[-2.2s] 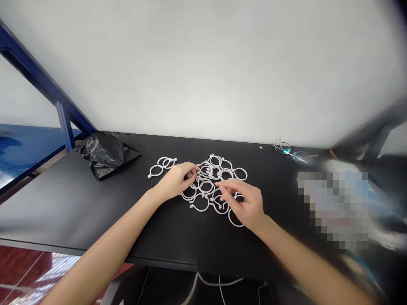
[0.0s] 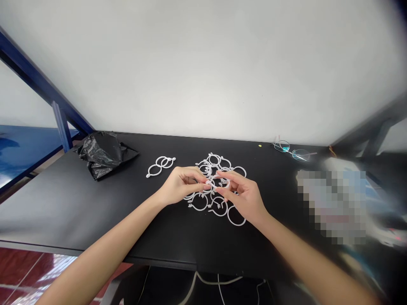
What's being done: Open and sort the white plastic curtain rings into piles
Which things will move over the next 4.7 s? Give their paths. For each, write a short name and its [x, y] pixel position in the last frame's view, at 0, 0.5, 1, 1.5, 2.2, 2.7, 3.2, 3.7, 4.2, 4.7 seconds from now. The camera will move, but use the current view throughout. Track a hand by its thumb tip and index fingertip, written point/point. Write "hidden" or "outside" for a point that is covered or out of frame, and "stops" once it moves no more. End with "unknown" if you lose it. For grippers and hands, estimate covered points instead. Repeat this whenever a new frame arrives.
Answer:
white plastic curtain ring: [221, 183] [219, 184] [221, 185] [204, 168] [173, 165] [156, 163] stops
white plastic curtain ring: [187, 190] [187, 190] [187, 190] [187, 190] [187, 190] [195, 187] [194, 181] [203, 179] [195, 178] [196, 173]
white plastic curtain ring: [187, 194] [187, 194] [187, 194] [187, 194] [187, 194] [196, 190] [207, 181] [215, 178] [225, 171] [223, 173]
left hand: [212, 188]/[209, 186] [214, 190]/[215, 181] [212, 183]/[213, 183] [196, 166]/[195, 166] [180, 177]/[179, 171] [196, 183]/[193, 183] [207, 179]/[206, 178] [211, 172]/[210, 179] [206, 174]/[209, 184] [200, 173]/[209, 171]
right hand: [217, 190]/[216, 174] [223, 177]/[218, 184] [215, 192]/[216, 176] [224, 184]/[222, 167] [227, 181]/[223, 172] [228, 180]/[222, 176] [216, 192]/[214, 179] [221, 185]/[216, 172] [228, 177]/[225, 163] [226, 178]/[222, 167]

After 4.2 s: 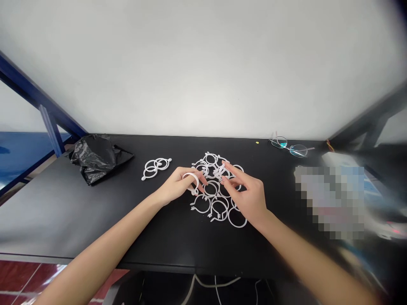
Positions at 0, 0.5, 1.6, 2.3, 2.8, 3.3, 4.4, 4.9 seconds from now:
white plastic curtain ring: [190, 180] [192, 175] [202, 177] [204, 180] [167, 168] stops
white plastic curtain ring: [221, 172] [219, 174] [226, 175] [223, 185] [232, 183] [220, 183] [211, 184] [210, 185]
left hand: [202, 176]/[206, 185] [197, 174]/[206, 172] [206, 171]/[213, 170] [207, 178]/[210, 176] [171, 168]/[170, 160] [215, 192]/[211, 166] [211, 188]/[223, 172] [210, 187]/[222, 177]
right hand: [225, 178]/[221, 163] [223, 179]/[218, 167] [226, 177]/[222, 176] [216, 182]/[212, 179] [231, 179]/[223, 177] [220, 179]/[222, 178] [216, 185]/[215, 183] [215, 185]/[216, 183]

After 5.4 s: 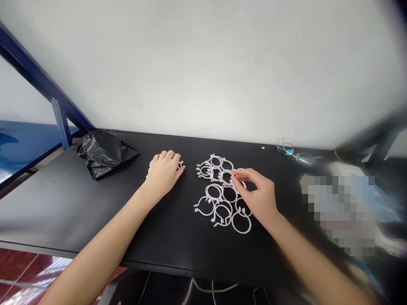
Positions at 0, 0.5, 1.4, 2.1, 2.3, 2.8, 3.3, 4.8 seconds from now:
white plastic curtain ring: hidden hidden hidden [216, 175] [221, 177] [232, 187] [226, 188] [173, 166]
left hand: [184, 164]/[180, 160] [210, 188]/[211, 187] [213, 187]/[216, 185] [208, 182]/[214, 170] [212, 186]/[218, 172] [211, 183]/[217, 170] [231, 200]/[232, 182] [185, 167]/[189, 160]
right hand: [235, 178]/[233, 175] [234, 178]/[232, 175] [233, 175]/[232, 175] [225, 187]/[222, 185] [228, 183]/[225, 183] [235, 177]/[232, 176] [231, 182]/[231, 173] [236, 179]/[232, 173]

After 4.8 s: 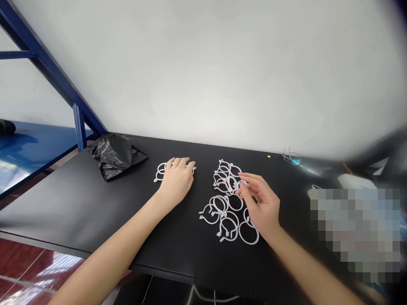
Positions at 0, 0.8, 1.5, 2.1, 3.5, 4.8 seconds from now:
white plastic curtain ring: [240, 186] [230, 184] [225, 182] [219, 187] [220, 196] [178, 164]
left hand: [191, 172]/[196, 166] [214, 193]/[220, 188] [221, 193]/[224, 174] [223, 195]/[225, 179] [219, 193]/[225, 192] [175, 159]/[181, 159]
right hand: [242, 186]/[238, 180] [231, 189]/[230, 189] [233, 190]/[230, 189] [228, 194]/[226, 191] [232, 190]/[229, 189] [234, 190]/[231, 190]

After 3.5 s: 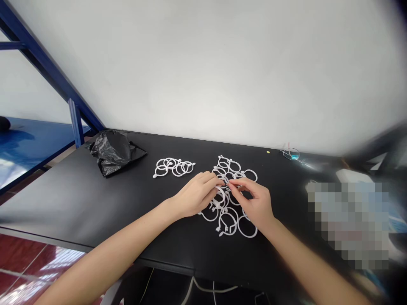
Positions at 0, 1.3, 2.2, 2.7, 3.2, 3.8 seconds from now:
white plastic curtain ring: [220, 191] [178, 159] stops
left hand: [219, 188]/[224, 188] [175, 154]/[180, 155] [213, 187]/[218, 183] [213, 188]/[218, 184] [213, 188]/[217, 185] [220, 195]/[226, 190]
right hand: [231, 185]/[228, 184] [234, 185]/[230, 185] [230, 186]/[229, 183] [230, 186]/[228, 183] [232, 182]/[234, 177] [235, 184]/[230, 180]

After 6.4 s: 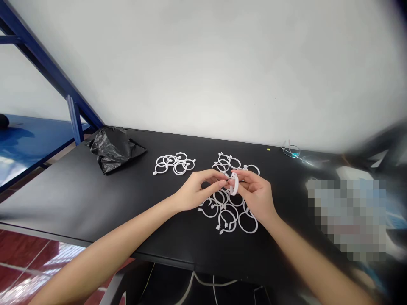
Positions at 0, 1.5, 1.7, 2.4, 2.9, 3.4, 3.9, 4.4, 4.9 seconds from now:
white plastic curtain ring: [234, 184] [220, 192] [218, 191] [215, 180] [176, 166] [174, 171] stops
left hand: [224, 182]/[229, 179] [229, 206]/[224, 181] [228, 199]/[221, 184] [218, 183]/[212, 179] [187, 161]/[185, 159] [209, 176]/[210, 175] [220, 188]/[223, 180] [221, 193]/[219, 188] [223, 205]/[218, 194]
right hand: [230, 181]/[232, 173] [226, 192]/[224, 188] [227, 192]/[224, 188] [231, 186]/[227, 181] [238, 177]/[236, 175] [236, 180]/[232, 178] [234, 180]/[231, 178] [225, 190]/[225, 182] [229, 183]/[231, 176]

